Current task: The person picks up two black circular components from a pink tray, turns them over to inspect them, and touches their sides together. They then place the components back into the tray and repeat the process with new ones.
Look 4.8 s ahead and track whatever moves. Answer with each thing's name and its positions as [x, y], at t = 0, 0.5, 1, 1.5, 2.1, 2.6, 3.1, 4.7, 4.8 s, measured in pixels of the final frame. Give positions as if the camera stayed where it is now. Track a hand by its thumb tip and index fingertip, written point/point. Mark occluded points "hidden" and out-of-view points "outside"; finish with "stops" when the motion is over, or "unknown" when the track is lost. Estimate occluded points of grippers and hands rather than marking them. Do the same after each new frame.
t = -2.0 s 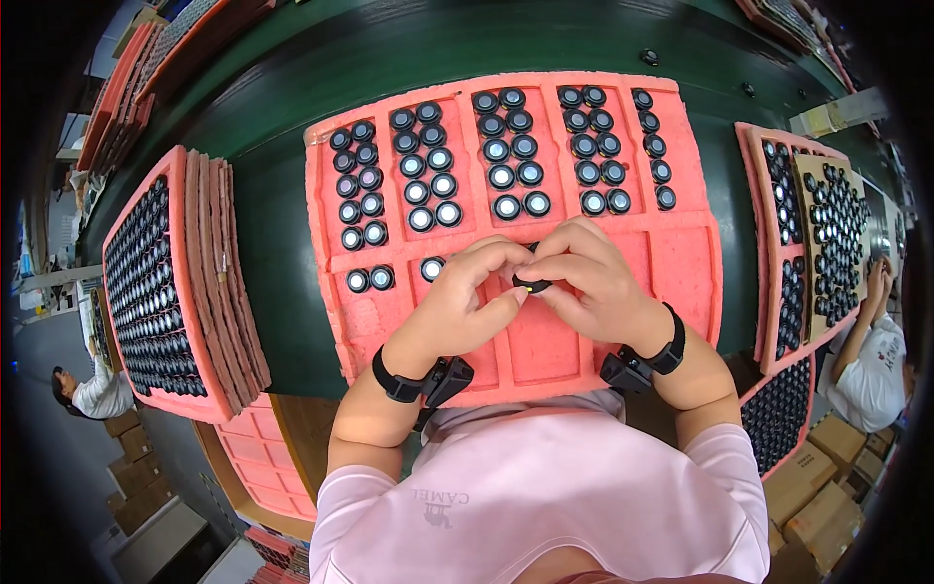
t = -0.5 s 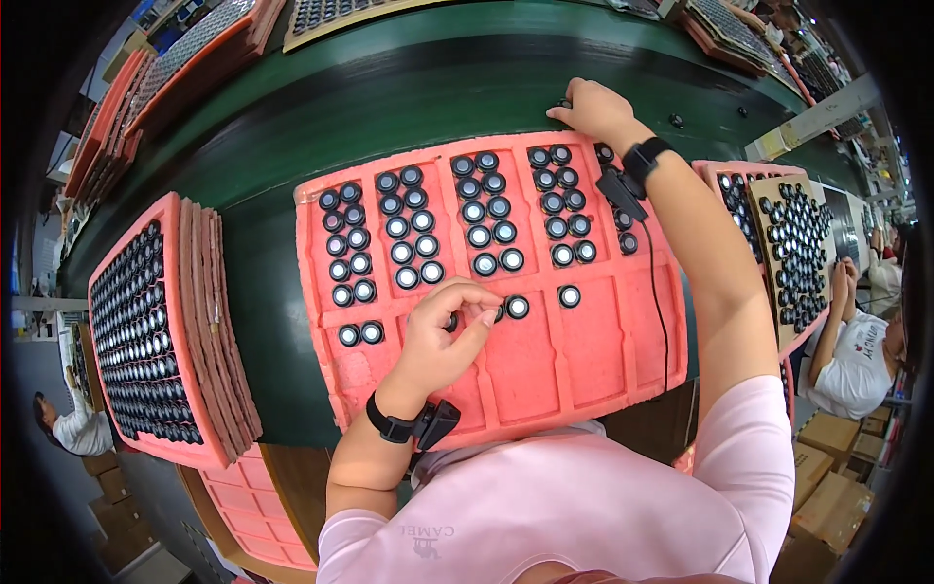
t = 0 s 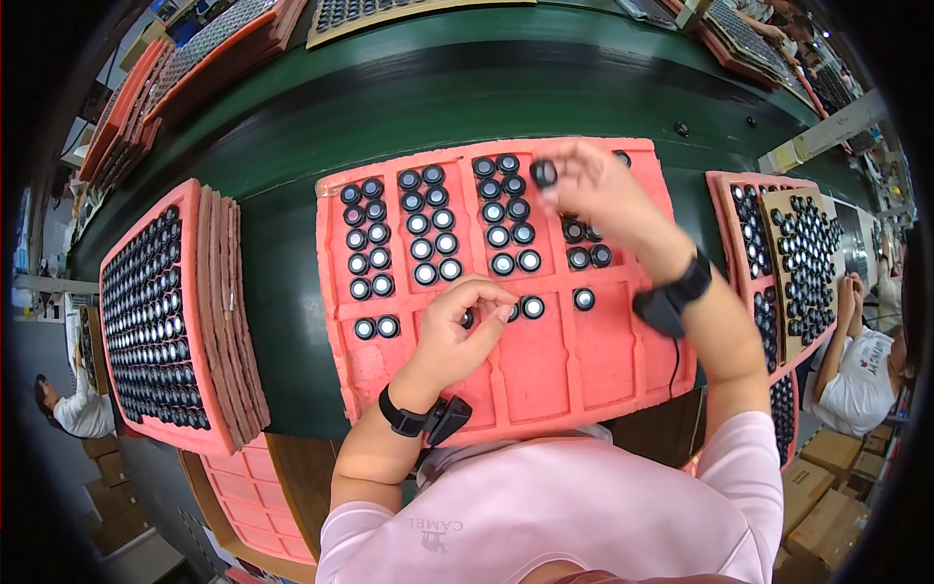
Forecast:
black round component: [544, 174] [538, 320] [537, 322] [533, 325] [535, 325] [533, 328] [531, 316] [607, 297] [607, 297]
left hand: [496, 311]/[509, 302] [492, 310]/[499, 300] [531, 347]/[527, 304] [527, 345]/[527, 303] [519, 338]/[521, 315] [525, 338]/[524, 319] [526, 326]/[525, 308] [511, 314]/[517, 306] [511, 314]/[517, 307]
right hand: [548, 195]/[539, 159] [534, 331]/[532, 307] [538, 333]/[536, 316] [548, 328]/[546, 299] [544, 337]/[543, 317] [543, 338]/[541, 318] [544, 325]/[537, 308] [556, 114]/[554, 99] [556, 116]/[554, 101]

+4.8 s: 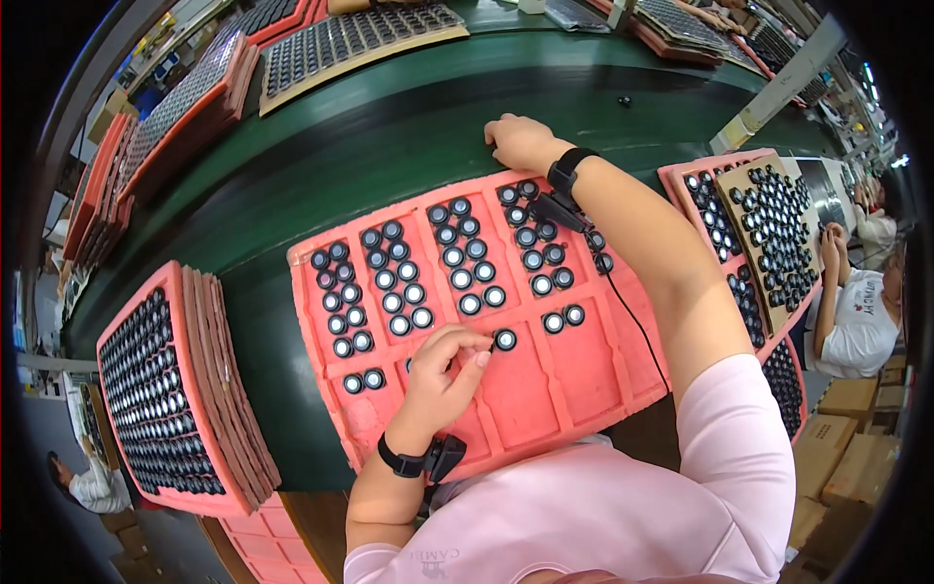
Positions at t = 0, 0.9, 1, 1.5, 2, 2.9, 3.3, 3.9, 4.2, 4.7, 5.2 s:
black round component: hidden [479, 339] [480, 337] [483, 329] [481, 343] [473, 357] stops
black round component: [623, 101] [623, 101] [623, 101] [598, 108] [576, 116] [602, 346] [526, 343] [509, 344] stops
left hand: [482, 350]/[487, 342] [466, 343]/[471, 335] [467, 344]/[472, 334] [453, 352]/[451, 337] [443, 347]/[441, 333] [444, 355]/[441, 338] [474, 359]/[470, 337] [483, 371]/[470, 332] [479, 372]/[467, 331] [482, 369]/[472, 336] [488, 366]/[473, 338]
right hand: [500, 147]/[496, 132] [503, 254]/[486, 228] [533, 176]/[522, 152] [584, 112]/[579, 100] [543, 124]/[544, 114] [500, 353]/[497, 331] [517, 353]/[513, 335] [520, 356]/[519, 331] [522, 355]/[521, 329] [521, 355]/[519, 329] [520, 352]/[512, 331]

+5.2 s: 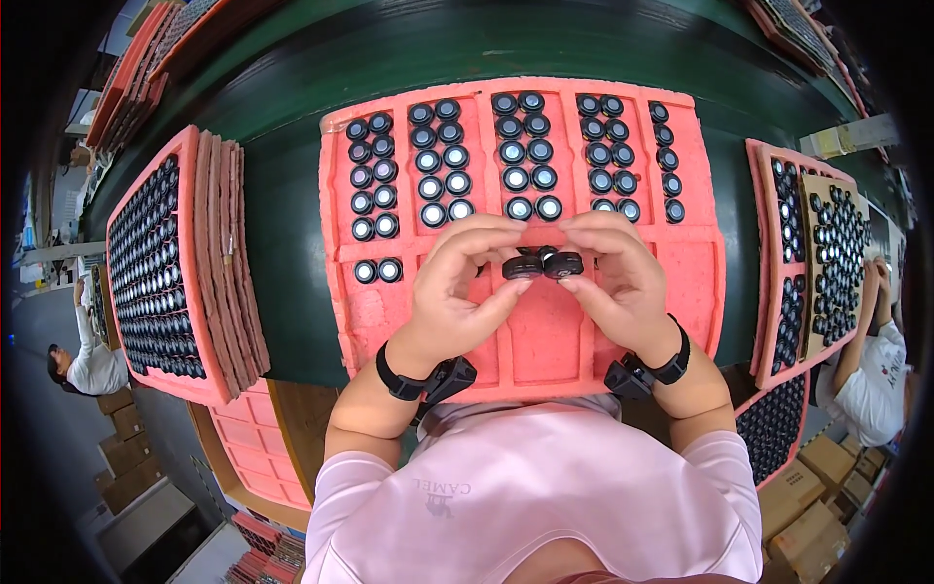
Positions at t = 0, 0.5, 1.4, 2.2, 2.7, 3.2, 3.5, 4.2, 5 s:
black round component: [522, 267] [524, 270] [531, 276] [531, 272] [530, 270] [522, 268] [512, 270] [505, 257] [584, 274]
black round component: [563, 264] [564, 268] [571, 275] [572, 271] [573, 269] [568, 269] [569, 271] [573, 245] [672, 254]
left hand: [526, 283]/[517, 246] [517, 278]/[522, 254] [527, 284]/[531, 261] [522, 284]/[533, 253] [523, 280]/[529, 254] [523, 282]/[521, 252] [517, 276]/[517, 252] [508, 265]/[514, 240] [567, 284]/[586, 254]
right hand: [566, 278]/[564, 251] [566, 278]/[563, 255] [555, 290]/[566, 263] [557, 285]/[571, 260] [561, 282]/[569, 255] [563, 281]/[566, 252] [566, 280]/[567, 255] [578, 262]/[572, 231] [678, 274]/[681, 254]

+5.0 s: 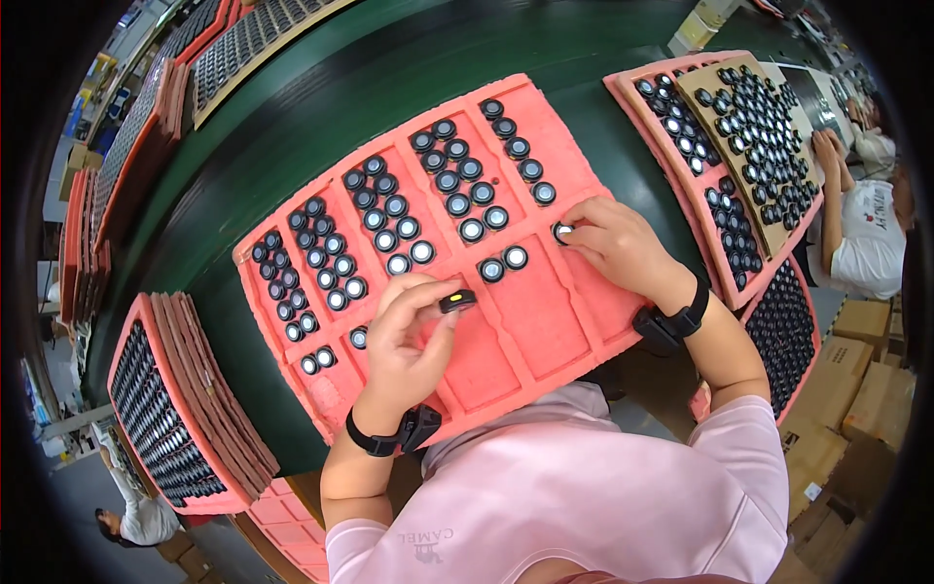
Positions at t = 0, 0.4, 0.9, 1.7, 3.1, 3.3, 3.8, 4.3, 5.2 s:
black round component: [458, 301] [568, 262] [585, 227] stops
black round component: hidden hidden hidden hidden [586, 256] [495, 309] [433, 368] [443, 368] [439, 359]
black round component: hidden hidden hidden hidden [587, 271] [500, 323] [440, 382] [448, 385] [479, 338]
left hand: [452, 314]/[450, 284] [552, 287]/[552, 252] [570, 298]/[571, 261] [573, 303]/[579, 268] [565, 316]/[570, 273] [507, 330]/[494, 296] [455, 379]/[426, 356] [452, 385]/[432, 362] [451, 378]/[423, 337]
right hand: [580, 247]/[569, 228] [577, 284]/[567, 253] [601, 241]/[592, 227] [715, 211]/[722, 192] [602, 266]/[584, 230] [514, 298]/[481, 282] [453, 357]/[427, 348] [460, 399]/[434, 361] [484, 365]/[465, 315]

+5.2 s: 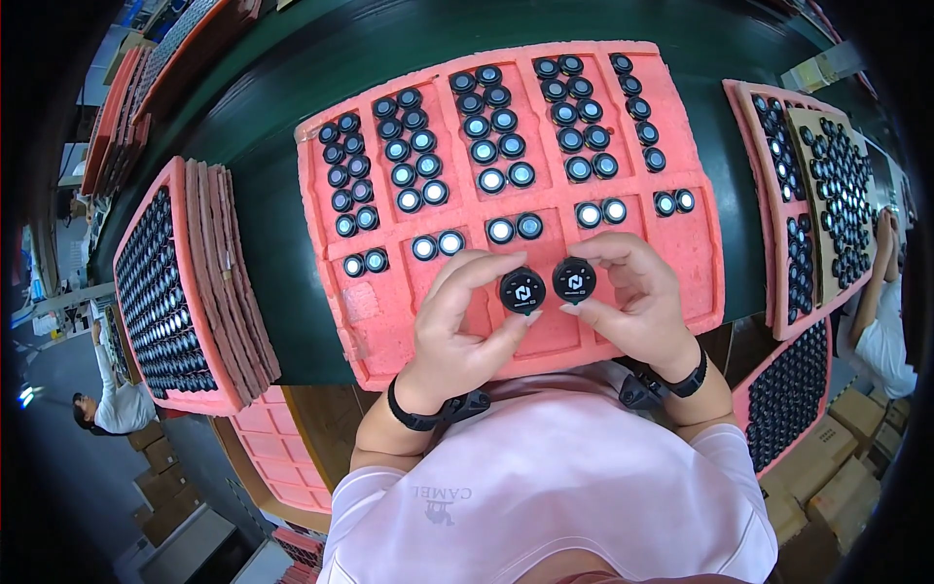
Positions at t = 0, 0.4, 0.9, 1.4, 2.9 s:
black round component: [522, 291] [529, 290] [532, 289] [530, 298] [404, 307]
black round component: [574, 279] [575, 280] [576, 281] [577, 287] [467, 289]
left hand: [526, 315]/[516, 260] [531, 317]/[523, 257] [535, 309]/[528, 260] [537, 309]/[536, 275] [407, 312]/[393, 288]
right hand: [567, 311]/[569, 250] [568, 310]/[570, 250] [573, 304]/[574, 255] [571, 298]/[570, 275] [475, 307]/[454, 282]

